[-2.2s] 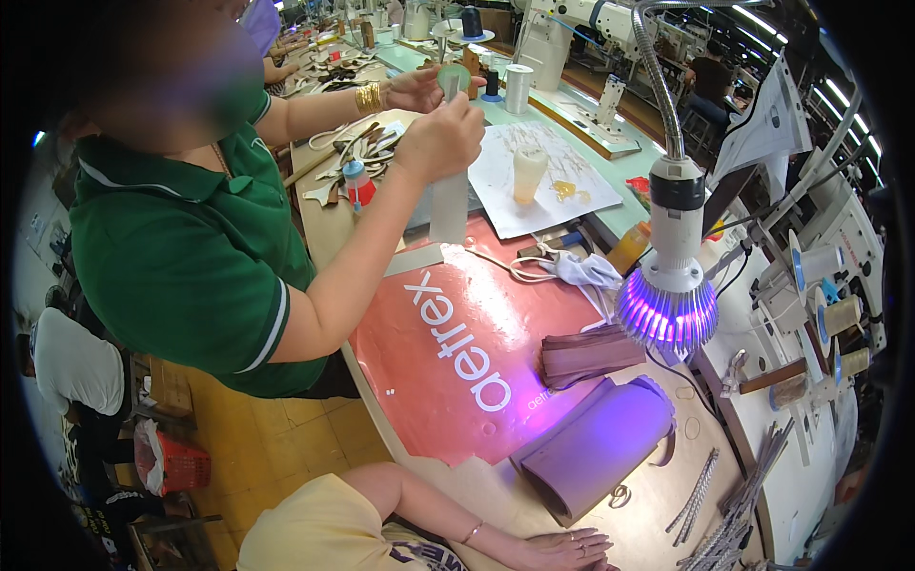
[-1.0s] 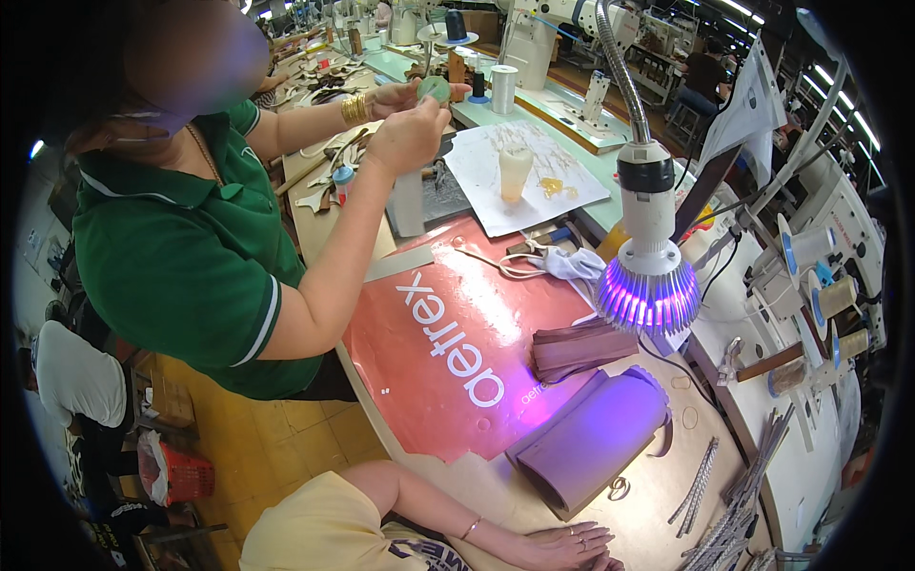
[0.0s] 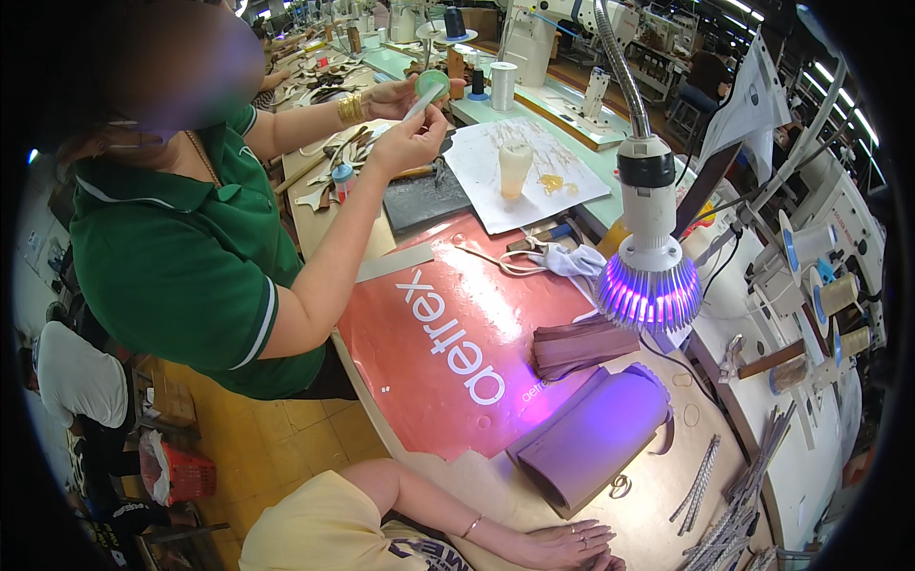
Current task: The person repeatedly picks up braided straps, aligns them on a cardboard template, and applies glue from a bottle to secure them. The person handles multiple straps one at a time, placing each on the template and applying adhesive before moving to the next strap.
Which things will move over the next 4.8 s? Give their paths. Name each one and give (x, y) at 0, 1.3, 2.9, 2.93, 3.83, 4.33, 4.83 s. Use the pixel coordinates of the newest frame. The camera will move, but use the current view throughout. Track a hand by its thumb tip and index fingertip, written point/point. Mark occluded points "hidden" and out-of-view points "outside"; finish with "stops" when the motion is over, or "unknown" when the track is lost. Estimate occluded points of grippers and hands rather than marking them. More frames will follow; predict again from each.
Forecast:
left hand: (584, 560)/(604, 544) (558, 552)/(592, 542) (551, 559)/(586, 568) (550, 559)/(586, 568) (551, 564)/outside stops
right hand: (607, 552)/(597, 561) (597, 562)/outside outside outside outside outside outside

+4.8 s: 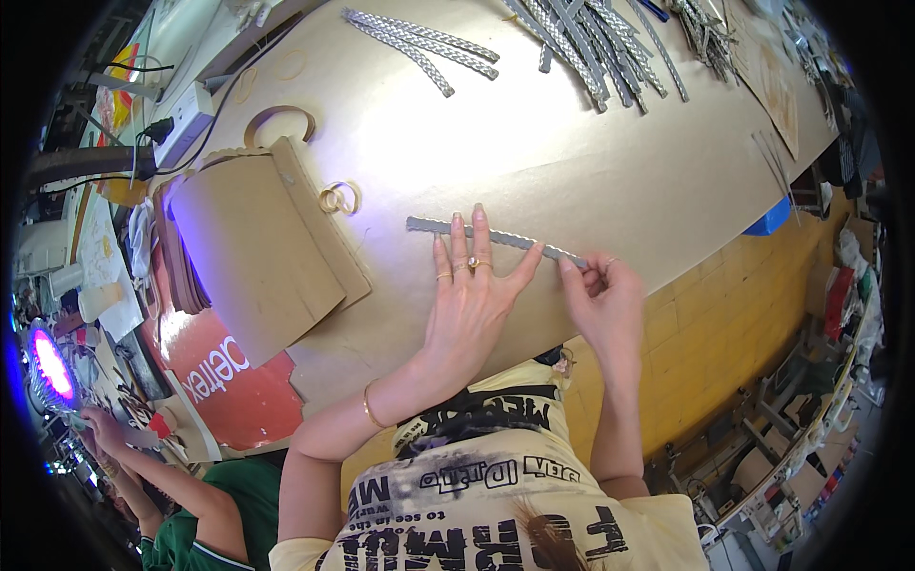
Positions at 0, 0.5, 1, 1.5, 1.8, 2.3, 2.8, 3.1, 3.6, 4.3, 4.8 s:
silver braided strap: (500, 234) (496, 235) (494, 234) (497, 233) (496, 229) (517, 221) (505, 212) (516, 217) (511, 218) (519, 192) (266, 267)
thin gray backing strip: (500, 237) (496, 238) (494, 237) (497, 233) (496, 229) (517, 221) (505, 212) (516, 217) (511, 218) (519, 192) (266, 267)
left hand: (486, 285)/(535, 240) (498, 291)/(542, 243) (504, 294)/(551, 247) (521, 292)/(562, 248) (527, 290)/(522, 230) (507, 253)/(475, 194) (512, 253)/(476, 193) (514, 246)/(477, 190) (500, 241)/(471, 189) (466, 262)/(402, 202) (186, 269)/(196, 210)
right hand: (569, 262)/(576, 273) (585, 260)/(585, 270) (582, 261)/(584, 270) (596, 262)/(620, 251) (541, 293)/(572, 246) (556, 259)/(607, 228) (534, 234)/(556, 201) (541, 218)/(564, 203) (541, 215)/(562, 196) (580, 250)/(578, 250) (382, 286)/(381, 273)

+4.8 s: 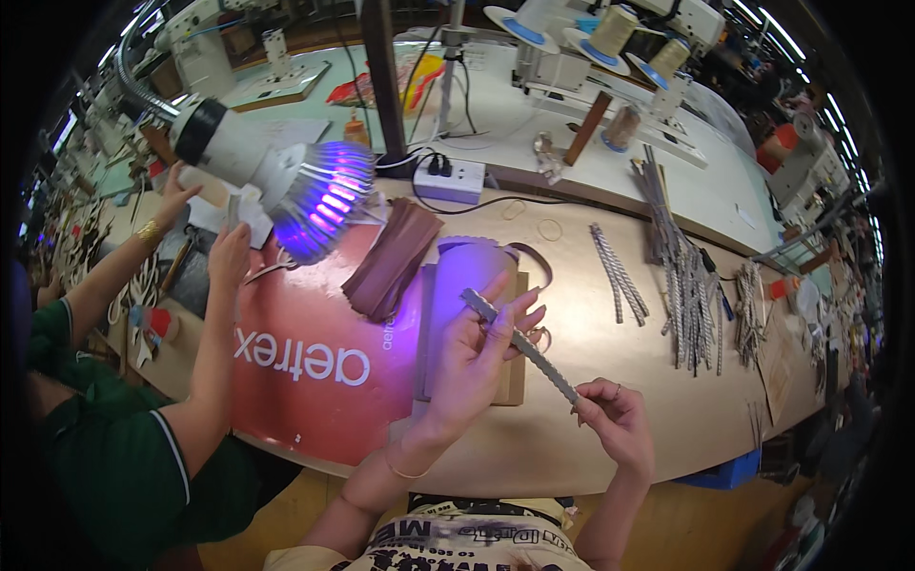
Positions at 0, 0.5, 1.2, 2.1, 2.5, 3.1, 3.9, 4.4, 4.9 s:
silver braided strap: (525, 347) (476, 336) (442, 336) (674, 298) hidden hidden hidden hidden hidden
silver braided strap: (625, 274) (625, 274) (625, 274) (625, 274) (625, 258) (602, 390) (600, 395) stops
left hand: (505, 306)/(505, 274) (420, 296)/(435, 270) (379, 297)/(395, 270) (448, 373)/(450, 342) (510, 424)/(522, 409) (582, 434)/(597, 390) (573, 423)/(584, 385) stops
right hand: (574, 400)/(569, 394) (555, 371)/(549, 348) (522, 371)/(533, 328) (660, 323)/(677, 314) (635, 291)/(639, 289) (616, 432)/(620, 411) (705, 418)/(711, 413) (743, 408)/(747, 405) (741, 408)/(745, 409)

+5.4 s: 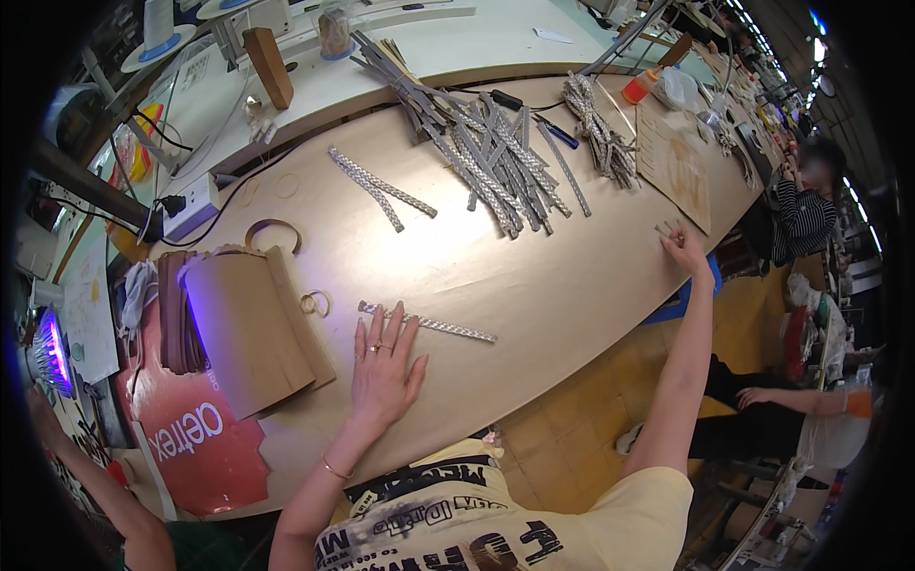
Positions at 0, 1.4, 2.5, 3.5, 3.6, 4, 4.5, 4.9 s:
silver braided strap: (427, 323) (422, 335) (435, 333) (433, 333) (432, 332) (431, 335) (438, 333) (446, 332)
thin gray backing strip: (669, 237) (416, 375) (407, 331) (427, 333) (427, 333) (427, 335) (435, 334) (443, 335)
left hand: (420, 359)/(413, 320) (397, 381)/(397, 374) (399, 366)/(381, 335) (382, 367)/(380, 326) (382, 367)/(379, 326) (380, 366)/(377, 326) (393, 366)/(385, 328) (417, 372)/(405, 329)
right hand: (661, 239)/(673, 237) (424, 380)/(435, 375) (394, 324)/(406, 332) (420, 329)/(440, 339) (420, 328)/(439, 339) (421, 329)/(440, 340) (420, 329)/(438, 337) (452, 329)/(468, 339)

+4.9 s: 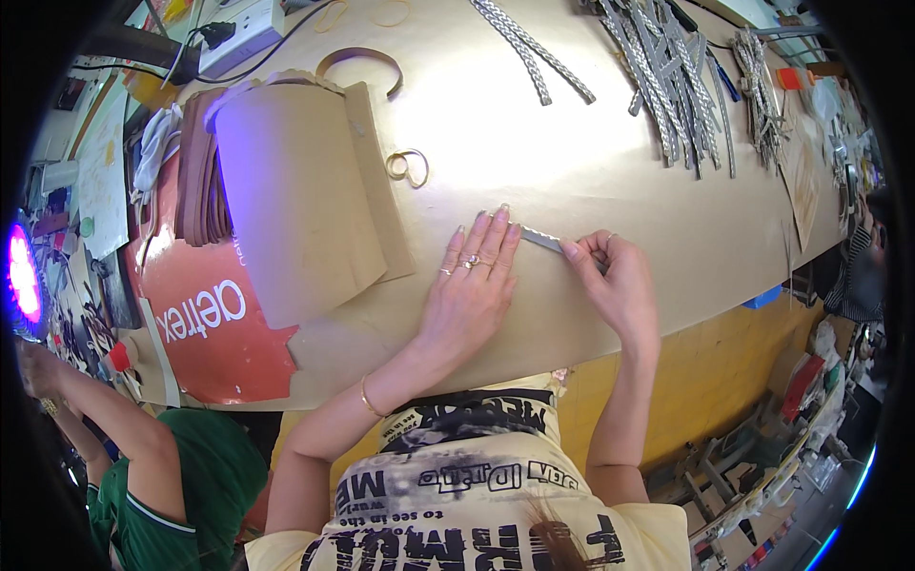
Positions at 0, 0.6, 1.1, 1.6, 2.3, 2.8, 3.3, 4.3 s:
silver braided strap: (558, 243) (548, 240) (558, 242) (554, 243) (545, 243) (543, 243) (545, 244) (533, 238)
thin gray backing strip: (555, 246) (548, 243) (558, 245) (554, 246) (544, 246) (543, 246) (544, 247) (533, 240)
left hand: (508, 280)/(512, 226) (496, 280)/(544, 235) (500, 287)/(548, 238) (518, 283)/(570, 242) (537, 292)/(576, 248) (542, 293)/(596, 258) (548, 292)/(597, 258) (492, 277)/(473, 221)
right hand: (568, 243)/(580, 259) (565, 240)/(579, 257) (604, 258)/(608, 277) (599, 257)/(606, 275) (623, 272)/(623, 282) (620, 270)/(621, 280) (609, 296)/(625, 270) (562, 264)/(572, 233)

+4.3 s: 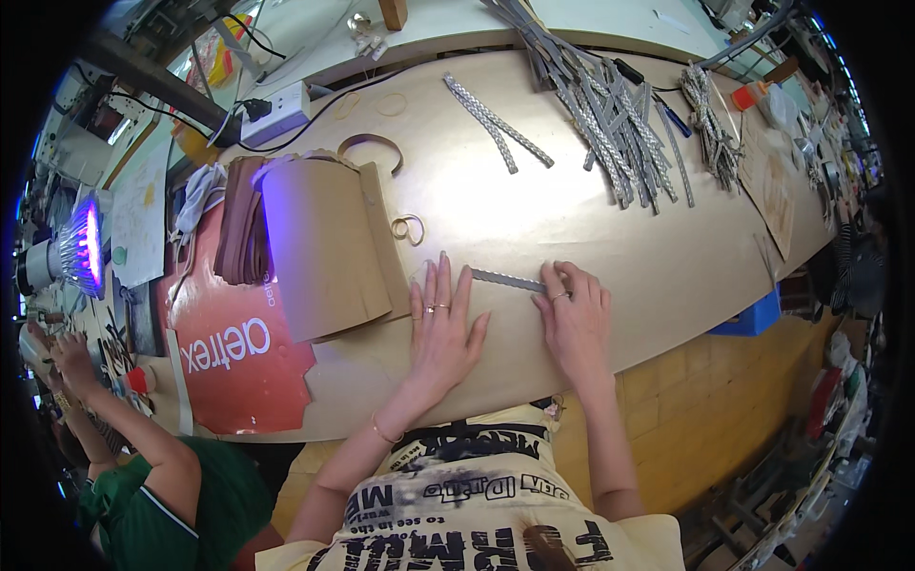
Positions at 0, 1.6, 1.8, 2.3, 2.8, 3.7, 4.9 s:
silver braided strap: (502, 124) (500, 183) (508, 292) (517, 291) (513, 293) (513, 293) (498, 288)
thin gray backing strip: hidden hidden hidden hidden hidden (759, 244) (484, 329)
left hand: (482, 317)/(462, 268) (491, 357)/(491, 326) (503, 363)/(503, 324) (494, 332)/(489, 281) (484, 331)/(481, 282) (486, 332)/(482, 282) (474, 336)/(482, 328)
right hand: (542, 302)/(547, 273) (558, 223)/(551, 226) (565, 310)/(561, 312) (651, 272)/(653, 271) (756, 247)/(761, 244) (756, 234)/(757, 249) (488, 337)/(494, 317)

